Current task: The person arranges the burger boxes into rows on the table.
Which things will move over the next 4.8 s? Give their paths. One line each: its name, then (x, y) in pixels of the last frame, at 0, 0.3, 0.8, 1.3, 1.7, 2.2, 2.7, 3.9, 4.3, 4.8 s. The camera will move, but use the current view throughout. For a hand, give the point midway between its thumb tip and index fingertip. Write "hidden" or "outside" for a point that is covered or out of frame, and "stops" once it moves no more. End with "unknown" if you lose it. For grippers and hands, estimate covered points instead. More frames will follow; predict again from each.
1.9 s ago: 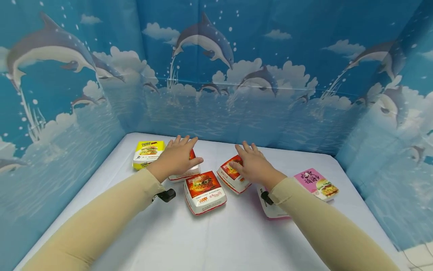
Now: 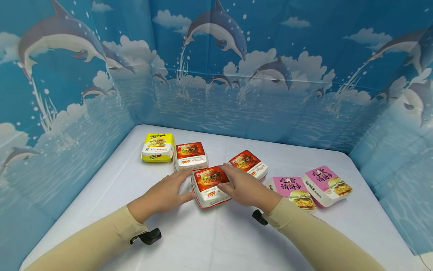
red and white burger box: (212, 187) (212, 187) (212, 187) (212, 186) (211, 186) (207, 188) (199, 191) (186, 193) stops
left hand: (202, 182) (202, 184) (204, 186) (205, 186) (206, 184) (204, 181) (197, 182) (188, 184) stops
right hand: (225, 177) (225, 178) (225, 179) (225, 182) (224, 183) (221, 186) (216, 190) (202, 190) stops

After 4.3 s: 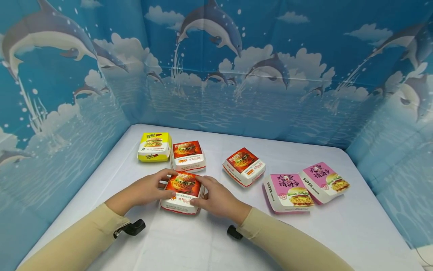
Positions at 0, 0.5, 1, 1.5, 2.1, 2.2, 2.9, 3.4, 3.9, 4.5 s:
left hand: (184, 184) (185, 184) (184, 185) (184, 184) (184, 184) (184, 184) (185, 184) (182, 172) (183, 158) (188, 151)
right hand: (199, 188) (199, 188) (199, 189) (199, 189) (200, 189) (200, 189) (201, 187) (206, 179) (211, 162) (208, 152)

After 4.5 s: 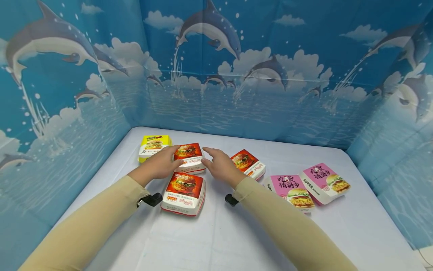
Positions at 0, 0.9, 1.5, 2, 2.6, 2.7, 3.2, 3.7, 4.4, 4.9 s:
red and white burger box: (189, 158) (189, 158) (192, 153) (194, 152) (196, 150) (196, 150) (198, 151) (198, 154) stops
left hand: (188, 153) (188, 156) (191, 153) (193, 152) (193, 149) (194, 149) (196, 150) stops

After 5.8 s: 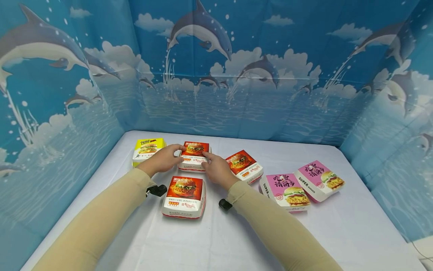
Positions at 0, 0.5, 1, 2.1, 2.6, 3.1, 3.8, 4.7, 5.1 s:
right hand: (208, 157) (208, 157) (208, 157) (209, 157) (211, 156) (225, 152) (261, 154) (259, 163) (259, 166)

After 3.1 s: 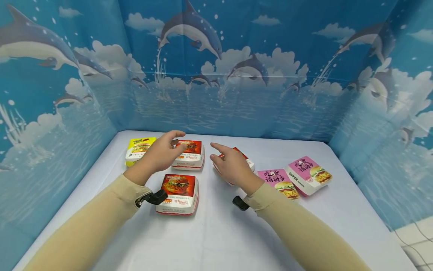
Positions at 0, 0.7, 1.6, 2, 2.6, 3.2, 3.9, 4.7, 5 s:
red and white burger box: (236, 164) (236, 164) (235, 165) (234, 166) (234, 166) (235, 164) (236, 155) stops
left hand: (194, 139) (228, 153) (237, 163) unknown
right hand: (217, 149) (252, 150) (251, 159) (250, 162) (251, 163) (251, 161) (252, 154) (251, 162) (251, 161)

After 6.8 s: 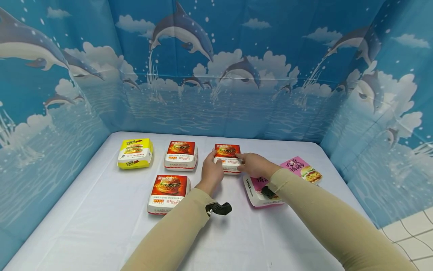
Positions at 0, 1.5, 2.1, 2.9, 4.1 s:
left hand: (225, 154) (225, 154) (225, 154) (226, 151) (262, 170)
right hand: (242, 161) (243, 161) (243, 161) (250, 153) (276, 171)

